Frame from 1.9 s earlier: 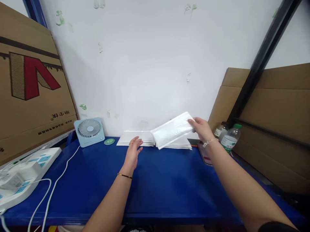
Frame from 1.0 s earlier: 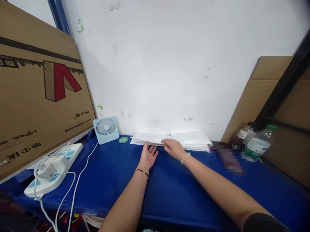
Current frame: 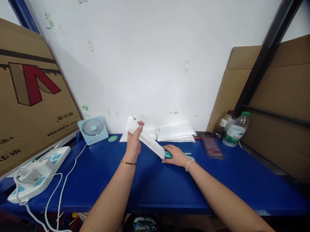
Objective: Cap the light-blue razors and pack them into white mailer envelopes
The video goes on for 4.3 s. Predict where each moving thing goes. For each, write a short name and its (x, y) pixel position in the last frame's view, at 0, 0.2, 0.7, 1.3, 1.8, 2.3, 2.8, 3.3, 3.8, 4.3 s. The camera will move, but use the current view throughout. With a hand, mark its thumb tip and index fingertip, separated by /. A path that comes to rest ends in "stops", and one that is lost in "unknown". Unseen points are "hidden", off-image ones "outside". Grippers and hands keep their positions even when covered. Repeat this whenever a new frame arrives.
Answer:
white padded mailer envelope: (146, 139) (139, 132) (119, 157) stops
light-blue razor: hidden hidden hidden hidden hidden hidden hidden hidden (171, 156) (167, 151)
left hand: (141, 126)/(135, 119) (137, 117)/(130, 108) (143, 150)/(140, 139) (159, 153)/(157, 152) (162, 151)/(161, 151) (162, 150)/(162, 149) (165, 152)/(165, 153) (163, 149)/(163, 146) (167, 155)/(166, 157) (162, 150)/(162, 147)
right hand: (163, 162)/(161, 148) (162, 159)/(160, 150) (182, 144)/(180, 144) (178, 155)/(176, 154) (176, 148)/(175, 150) (179, 150)/(179, 149) (177, 153)/(178, 153) (179, 157)/(179, 157) (178, 156)/(178, 158) (189, 161)/(189, 159)

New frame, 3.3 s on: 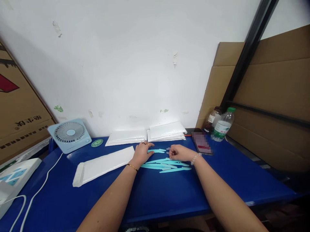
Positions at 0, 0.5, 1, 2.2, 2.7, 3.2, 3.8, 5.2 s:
light-blue razor: hidden (163, 158) (158, 153) hidden hidden hidden hidden hidden
left hand: (154, 151)/(154, 147) (158, 158)/(158, 159) (153, 152)/(153, 148) (157, 152)/(157, 148) (157, 153)/(155, 154) (153, 151)/(154, 146) (157, 151)/(156, 152) (152, 151)/(154, 144)
right hand: (171, 159)/(171, 159) (170, 157)/(170, 159) (181, 161)/(181, 159) (182, 163)/(180, 163) (173, 153)/(172, 153) (173, 167)/(172, 164) (171, 152)/(170, 153) (168, 161)/(168, 159)

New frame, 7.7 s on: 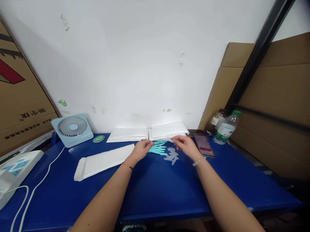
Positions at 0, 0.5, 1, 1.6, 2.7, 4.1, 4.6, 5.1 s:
light-blue razor: (158, 143) (156, 144) (160, 154) (156, 167) stops
light-blue razor: hidden hidden hidden (160, 152) (161, 159) (158, 160) stops
clear plastic razor cap: (170, 140) (170, 141) (166, 154) (167, 168) (167, 168) hidden hidden hidden
clear plastic razor cap: hidden hidden hidden hidden hidden (176, 137) (169, 141) (175, 139)
left hand: (153, 143)/(154, 146) (154, 146)/(153, 147) (157, 157)/(155, 158) (155, 152)/(155, 152) (157, 157)/(157, 159) (159, 149)/(158, 149) stops
right hand: (173, 141)/(171, 140) (172, 140)/(171, 141) (166, 152)/(167, 155) (172, 159)/(171, 159) (168, 159)/(167, 159) (177, 136)/(177, 135) (170, 142)/(170, 141) (176, 137)/(176, 140)

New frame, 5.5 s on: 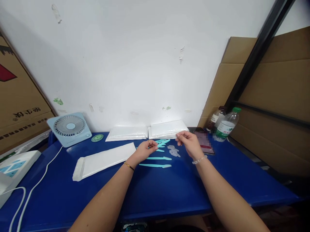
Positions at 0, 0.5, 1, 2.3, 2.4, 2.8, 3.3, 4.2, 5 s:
light-blue razor: (162, 142) (161, 142) (162, 144) (158, 156) (158, 156) (158, 156) hidden hidden hidden
light-blue razor: hidden hidden hidden (159, 146) (159, 146) (160, 148) (160, 155) (158, 158) hidden
clear plastic razor cap: (176, 135) (172, 139) (169, 141) hidden hidden hidden hidden hidden hidden
left hand: (159, 148)/(158, 148) (157, 148)/(156, 148) (158, 149)/(157, 149) (154, 148)/(153, 149) (155, 149)/(153, 150) (156, 150)/(153, 150) (158, 155)/(156, 157) (149, 145)/(149, 148) (154, 146)/(153, 149)
right hand: (176, 135)/(176, 138) (173, 137)/(174, 141) (169, 140)/(171, 143) (172, 152)/(172, 150) (171, 151)/(171, 148) (170, 149)/(170, 147) (167, 157)/(166, 155) (174, 146)/(174, 147) (168, 142)/(169, 145)

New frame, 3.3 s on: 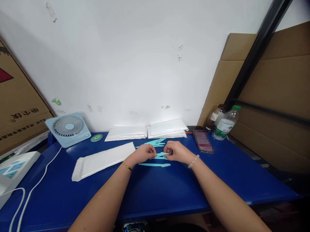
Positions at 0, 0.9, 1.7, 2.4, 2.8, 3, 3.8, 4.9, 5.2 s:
light-blue razor: hidden (155, 143) (160, 144) (158, 158) hidden hidden hidden hidden hidden
light-blue razor: hidden hidden hidden (158, 149) (157, 146) (158, 146) (159, 146) (161, 157) hidden
clear plastic razor cap: hidden hidden hidden (169, 149) (169, 142) (170, 141) (169, 143) hidden hidden
left hand: (157, 155)/(155, 156) (149, 144)/(148, 148) (153, 145)/(153, 148) (150, 149)/(149, 150) (149, 146)/(149, 150) (150, 146)/(150, 150) (151, 146)/(151, 150) (154, 152)/(154, 152) (148, 147)/(148, 146)
right hand: (166, 156)/(166, 154) (174, 145)/(173, 147) (167, 142)/(168, 144) (171, 150)/(172, 151) (172, 142)/(170, 143) (171, 139)/(172, 143) (169, 140)/(172, 142) (177, 143)/(177, 144) (177, 148)/(176, 149)

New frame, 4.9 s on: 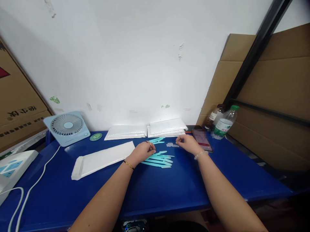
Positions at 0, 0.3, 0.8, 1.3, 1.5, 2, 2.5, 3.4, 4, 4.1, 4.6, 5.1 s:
clear plastic razor cap: hidden hidden hidden hidden hidden (171, 146) (169, 143) (168, 143) (171, 137) (174, 136) (169, 138) hidden
left hand: (154, 150)/(154, 151) (148, 146)/(148, 145) (148, 145)/(148, 147) (148, 144)/(148, 146) (151, 149)/(150, 150) (147, 144)/(147, 146) (147, 142)/(147, 146) (147, 143)/(147, 141) (145, 142)/(146, 145) (145, 142)/(146, 144) (146, 144)/(147, 146) (157, 164)/(156, 157)
right hand: (176, 142)/(177, 143) (177, 146)/(176, 148) (172, 142)/(172, 141) (171, 140)/(172, 141) (169, 144)/(169, 145) (171, 146)/(172, 146) (172, 142)/(170, 144) (171, 145)/(170, 144) (174, 136)/(173, 136) (175, 134)/(175, 137) (170, 137)/(171, 141) (164, 165)/(161, 155)

